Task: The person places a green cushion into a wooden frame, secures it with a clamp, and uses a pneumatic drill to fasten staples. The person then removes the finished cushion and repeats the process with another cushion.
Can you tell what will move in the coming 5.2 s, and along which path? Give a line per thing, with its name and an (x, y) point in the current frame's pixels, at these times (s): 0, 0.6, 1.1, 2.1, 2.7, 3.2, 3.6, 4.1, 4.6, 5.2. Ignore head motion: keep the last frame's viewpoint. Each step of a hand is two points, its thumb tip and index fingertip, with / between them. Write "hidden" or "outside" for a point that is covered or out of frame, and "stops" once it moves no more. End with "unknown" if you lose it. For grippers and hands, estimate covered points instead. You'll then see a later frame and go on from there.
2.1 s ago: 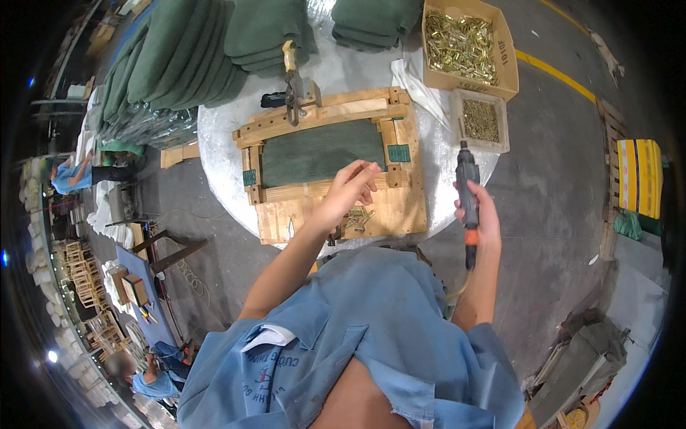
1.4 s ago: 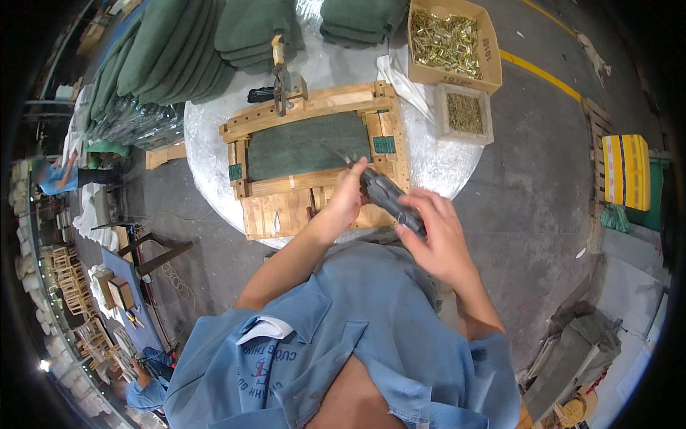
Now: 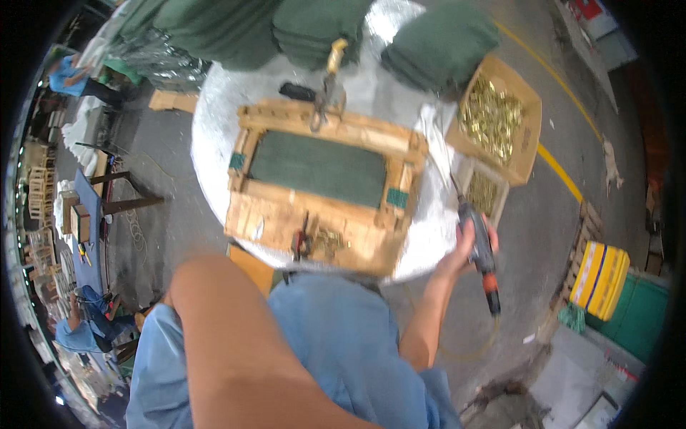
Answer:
grey pneumatic screwdriver with orange collar: (479, 242) (496, 238) (506, 249) (441, 291) (461, 285) (494, 256) (476, 272) (484, 266) (488, 266) (491, 272)
left hand: outside outside outside (389, 174)/(379, 205) (331, 175)/(368, 189) (336, 186)/(344, 195) (371, 215)/(367, 209) (370, 212)/(364, 208) (366, 206)/(360, 203) (348, 192)/(352, 193)
right hand: (472, 223)/(489, 226) (487, 214)/(504, 222) (471, 248)/(484, 251) (424, 287)/(455, 267) (458, 281)/(482, 266) (485, 235)/(506, 240) (468, 250)/(491, 256) (475, 246)/(497, 250) (480, 242)/(500, 251) (491, 260)/(507, 257)

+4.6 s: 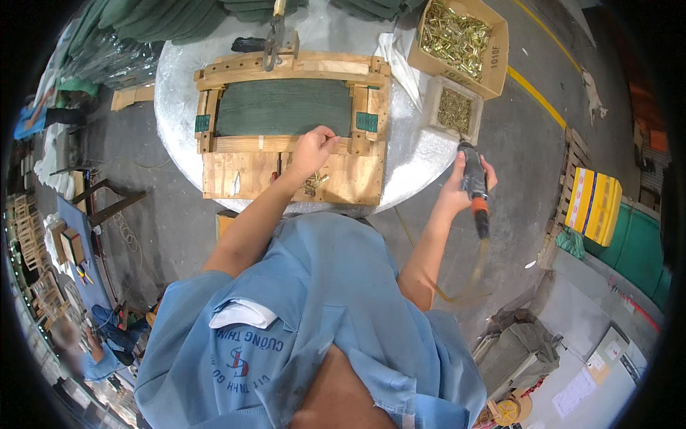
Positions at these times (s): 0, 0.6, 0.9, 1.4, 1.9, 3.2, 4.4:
grey pneumatic screwdriver with orange collar: (474, 178) (477, 181) (445, 182) (429, 176) (436, 169) (418, 106) (395, 55)
left hand: (337, 139)/(331, 137) (314, 126)/(319, 127) (320, 128)/(325, 128) (315, 132)/(318, 137) (330, 124)/(334, 124) (355, 121)/(359, 107) (333, 137)/(341, 139)
right hand: (460, 154)/(483, 162) (474, 168)/(491, 166) (453, 183)/(464, 160) (426, 173)/(441, 154) (439, 164)/(445, 148) (389, 99)/(419, 83) (366, 61)/(383, 40)

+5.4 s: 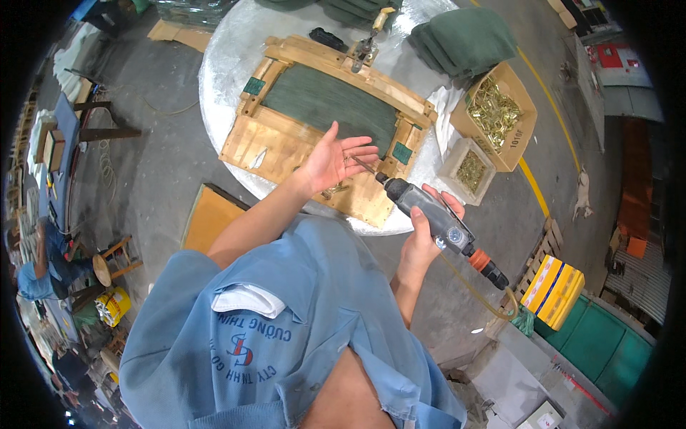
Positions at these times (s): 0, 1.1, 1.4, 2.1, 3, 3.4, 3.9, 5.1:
grey pneumatic screwdriver with orange collar: (436, 220) (434, 223) (434, 221) (436, 199) (423, 202) (444, 172) (450, 152) (464, 186)
left hand: (335, 121)/(371, 140) (349, 150)/(356, 153) (356, 147)/(362, 150) (364, 139)/(370, 149) (368, 120)/(374, 124) (361, 120)/(357, 127) (360, 122)/(354, 129) (305, 116)/(325, 128)
right hand: (414, 207)/(445, 193) (418, 211)/(447, 204) (420, 210)/(448, 202) (420, 190)/(450, 180) (402, 192)/(441, 187) (423, 155)/(454, 151) (428, 142)/(452, 132) (441, 170)/(469, 161)

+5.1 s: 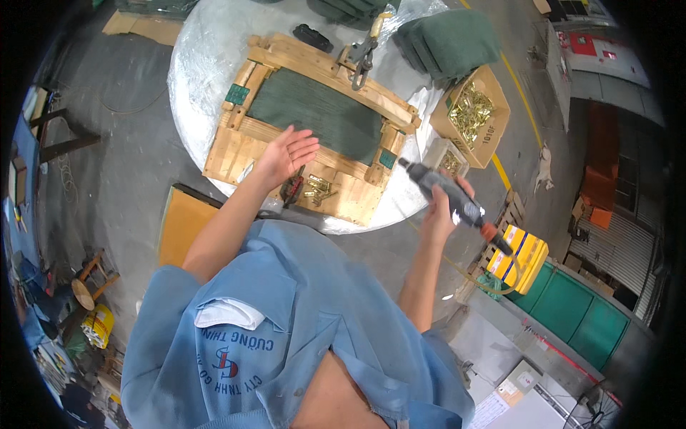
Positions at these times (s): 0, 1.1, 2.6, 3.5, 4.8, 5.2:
grey pneumatic screwdriver with orange collar: (452, 199) (361, 212) (363, 198) (361, 160) (314, 68) (311, 68)
left hand: (296, 123)/(314, 133) (279, 115)/(291, 138) (254, 172)/(257, 179) (241, 135)/(247, 141) (266, 98)/(273, 88) (266, 100)/(274, 83)
right hand: (433, 185)/(457, 176) (347, 204)/(383, 193) (351, 201)/(371, 174) (355, 158)/(374, 139) (288, 63)/(322, 49) (287, 65)/(320, 49)

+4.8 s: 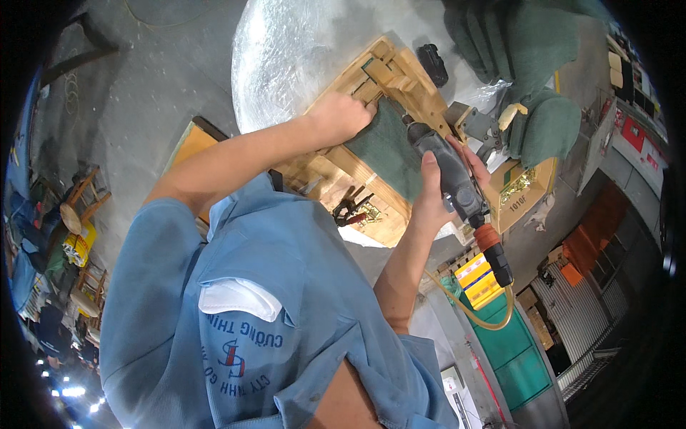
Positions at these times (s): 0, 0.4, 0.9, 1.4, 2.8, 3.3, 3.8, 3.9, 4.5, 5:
grey pneumatic screwdriver with orange collar: (450, 177) (447, 174) (442, 170) (453, 131) (389, 303) (399, 294) (417, 243) (421, 240) (449, 175) (448, 158)
left hand: (358, 119)/(367, 106) (356, 120)/(370, 101) (357, 125)/(370, 104) (355, 121)/(370, 102) (321, 138)/(346, 155) (326, 163)/(328, 164) (317, 176)/(318, 173) (323, 169)/(326, 150) (366, 108)/(346, 74) (367, 108)/(347, 73)
right hand: (428, 152)/(464, 150) (425, 151)/(463, 149) (419, 147)/(458, 146) (412, 111)/(454, 100) (379, 277)/(419, 272) (386, 272)/(425, 266) (415, 237)/(435, 219) (418, 229)/(437, 214) (426, 147)/(463, 145) (415, 128)/(453, 119)

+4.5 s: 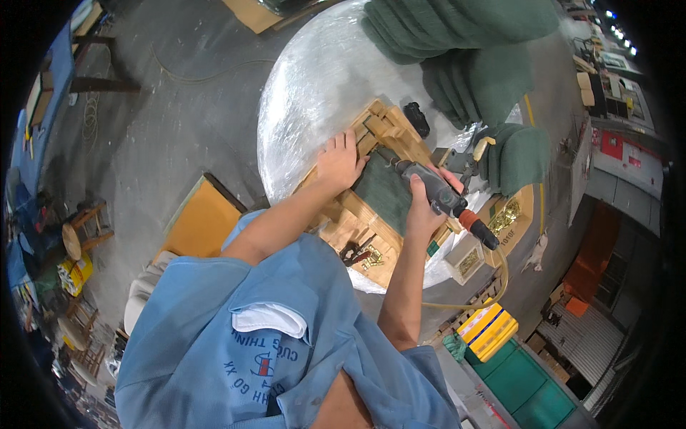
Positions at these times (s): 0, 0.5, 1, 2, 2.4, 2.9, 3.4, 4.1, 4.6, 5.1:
grey pneumatic screwdriver with orange collar: (436, 192) (434, 176) (442, 157) (446, 243) (446, 252) stops
curved wooden jig bar: (413, 147) (413, 147) (413, 147) (413, 147) (413, 147) (413, 147) (413, 147) (426, 170) (330, 141) (302, 97)
left hand: (365, 159)/(348, 130) (366, 159)/(350, 130) (368, 156)/(353, 127) (351, 143)/(334, 114) (354, 149)/(335, 122) (357, 148)/(338, 123) (359, 149)/(341, 121) (400, 169)/(417, 143) (287, 171)/(278, 142) (292, 134)/(268, 128)
right hand: (416, 177)/(445, 171) (406, 161)/(434, 150) (420, 157)/(443, 147) (447, 257)/(442, 244) (457, 240)/(450, 231) (570, 161)/(561, 140) (370, 238)/(366, 232) (349, 287)/(347, 285) (371, 254)/(374, 249) (367, 227)/(373, 223)

